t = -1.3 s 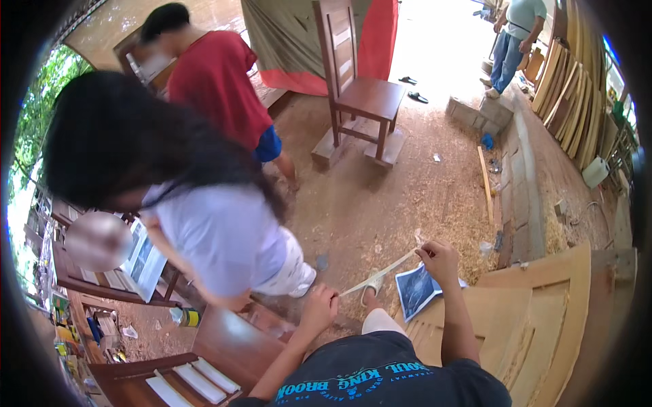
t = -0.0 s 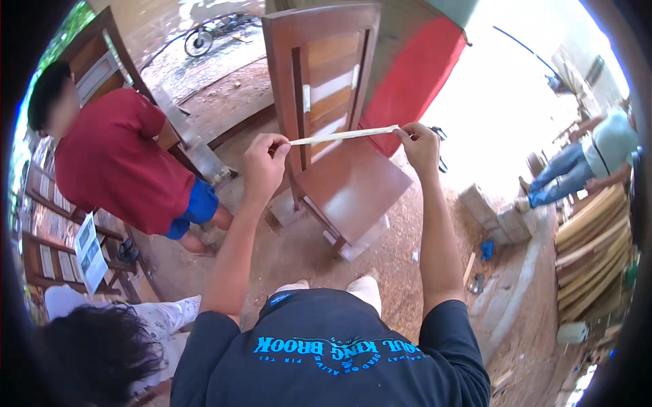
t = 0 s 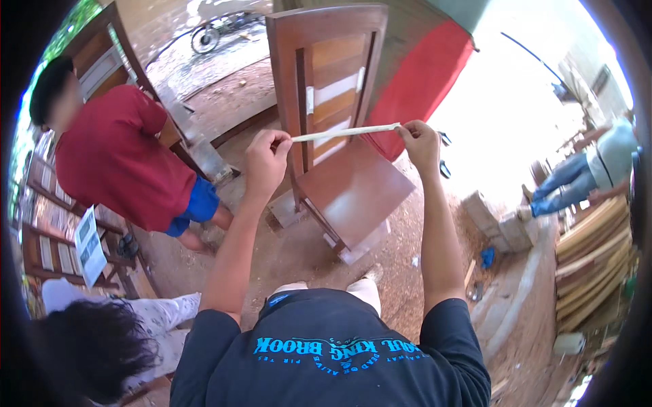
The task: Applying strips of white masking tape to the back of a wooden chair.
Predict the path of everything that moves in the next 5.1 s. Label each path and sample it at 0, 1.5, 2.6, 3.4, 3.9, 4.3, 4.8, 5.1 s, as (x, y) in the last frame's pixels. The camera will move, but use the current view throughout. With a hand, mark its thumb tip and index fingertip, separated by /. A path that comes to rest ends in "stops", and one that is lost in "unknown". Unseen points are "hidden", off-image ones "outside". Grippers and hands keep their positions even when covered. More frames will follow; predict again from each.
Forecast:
white masking tape strip: (345, 132) (331, 80) (323, 78) (329, 75) stops
left hand: (289, 138)/(286, 136) (299, 90)/(295, 91) (294, 89)/(287, 91) (295, 87)/(287, 88) (295, 87)/(287, 87) (299, 86)/(290, 87) (302, 84)/(293, 86) (301, 80)/(291, 81)
right hand: (400, 126)/(405, 127) (360, 67)/(361, 69) stops

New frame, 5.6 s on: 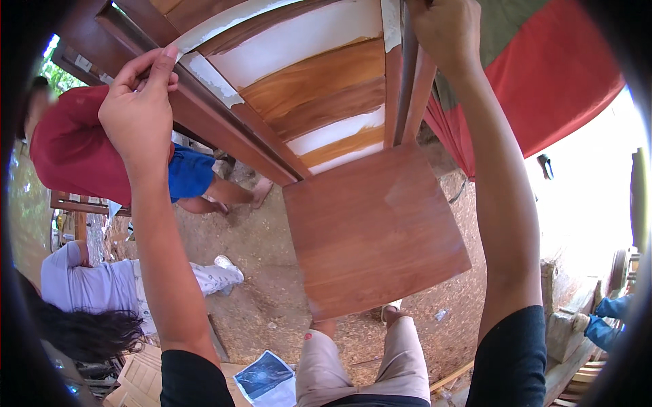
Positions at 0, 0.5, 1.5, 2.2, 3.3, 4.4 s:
white masking tape strip: (273, 2) (272, 2) (267, 7) (278, 15) (279, 7) (277, 16)
left hand: (173, 45)/(168, 51) (173, 48)/(167, 53) (174, 53)/(170, 57) (195, 51)/(185, 52) (189, 54)/(180, 56) (196, 50)/(186, 54)

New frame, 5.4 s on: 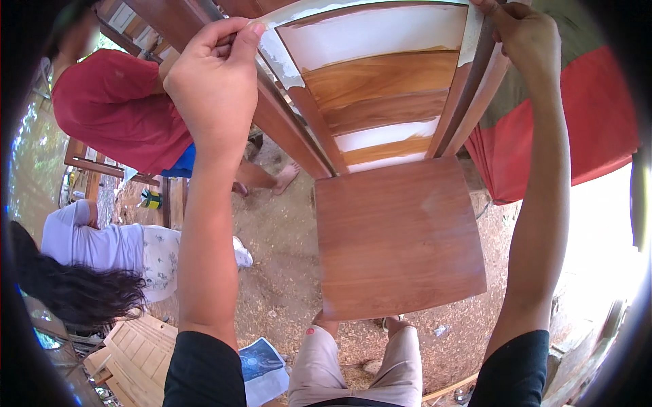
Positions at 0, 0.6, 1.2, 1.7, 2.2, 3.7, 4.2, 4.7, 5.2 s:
white masking tape strip: (362, 1) outside outside outside outside outside outside outside outside
left hand: (256, 24)/(246, 27) (256, 27)/(230, 32) (294, 17)/(261, 49) (295, 27)/(259, 52) (295, 27)/(254, 57) (258, 309)/(254, 311) (282, 364)/(281, 364) (315, 397)/(311, 398) (275, 391)/(277, 392)
right hand: outside/(498, 26) (492, 7)/(504, 14) (333, 69)/(329, 13) (424, 37)/(457, 8) (333, 52)/(382, 17) (258, 97)/(291, 26) (302, 85)/(324, 30) (299, 120)/(283, 103) (289, 336)/(300, 328)

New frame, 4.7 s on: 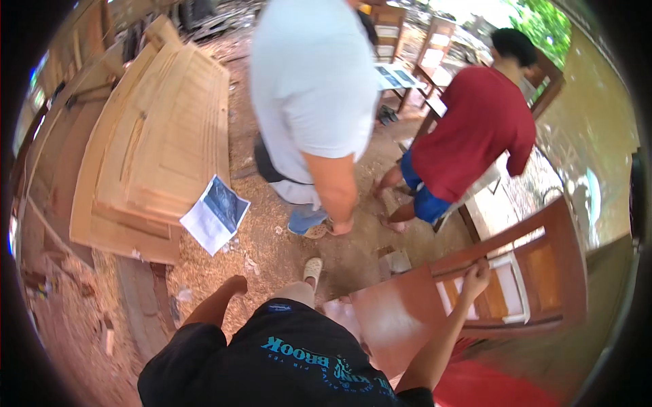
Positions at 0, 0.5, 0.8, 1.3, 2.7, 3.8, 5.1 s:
left hand: (239, 293)/(235, 289) (240, 260)/(237, 261) (221, 226)/(216, 233) (252, 160)/(251, 166) (264, 130)/(261, 136) (277, 94)/(275, 99) (266, 113)/(263, 118)
right hand: (475, 264)/(480, 255) (324, 272)/(332, 278) (303, 229)/(310, 233) (297, 141)/(296, 145) (301, 63)/(301, 66) (304, 40)/(305, 41) (299, 45)/(300, 47)

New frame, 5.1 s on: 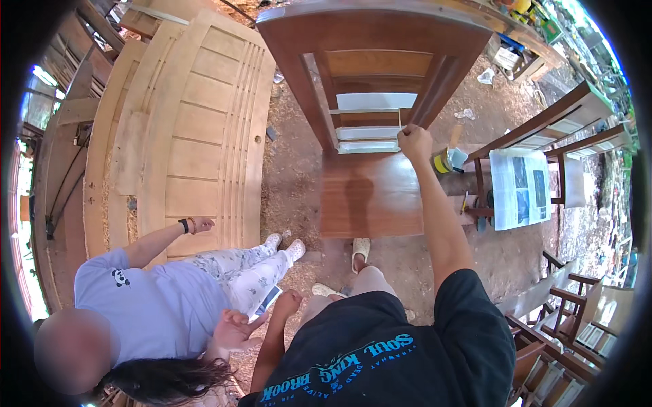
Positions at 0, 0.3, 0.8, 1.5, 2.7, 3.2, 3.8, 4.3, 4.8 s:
white masking tape strip: (385, 110) (385, 111) (373, 118) (339, 137) (331, 157) (312, 253) (298, 374) outside outside
left hand: (300, 293)/(297, 294) (298, 291)/(294, 293) (297, 294)/(294, 298) (290, 298)/(290, 302) (297, 283)/(296, 285) (302, 280)/(302, 279) (292, 311)/(292, 311) (299, 325)/(298, 322) (302, 361)/(300, 360)
right hand: (402, 128)/(403, 128) (394, 139)/(395, 139) (374, 157)/(378, 157) (345, 177)/(350, 176) (344, 179)/(348, 181) (335, 238)/(345, 244) (324, 345)/(333, 343) (304, 406)/(313, 405) outside

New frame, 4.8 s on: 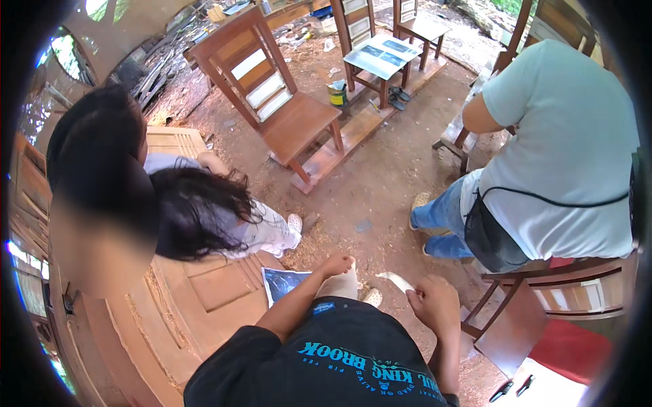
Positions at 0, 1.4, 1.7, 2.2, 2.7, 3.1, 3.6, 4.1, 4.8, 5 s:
white masking tape strip: (396, 281) outside outside outside outside outside outside (463, 341) (448, 307) hidden
left hand: (351, 259)/(351, 263) (449, 358)/(443, 363) (444, 362)/(441, 361) (410, 327)/(403, 323) (396, 364)/(389, 363) (393, 379)/(385, 378) (387, 359)/(380, 358) (339, 358)/(332, 360) (331, 281)/(324, 285) (337, 226)/(333, 233)
right hand: (408, 291)/(420, 293) outside outside outside outside outside outside (476, 339)/(480, 336) (453, 306)/(456, 309) (449, 298)/(449, 301)

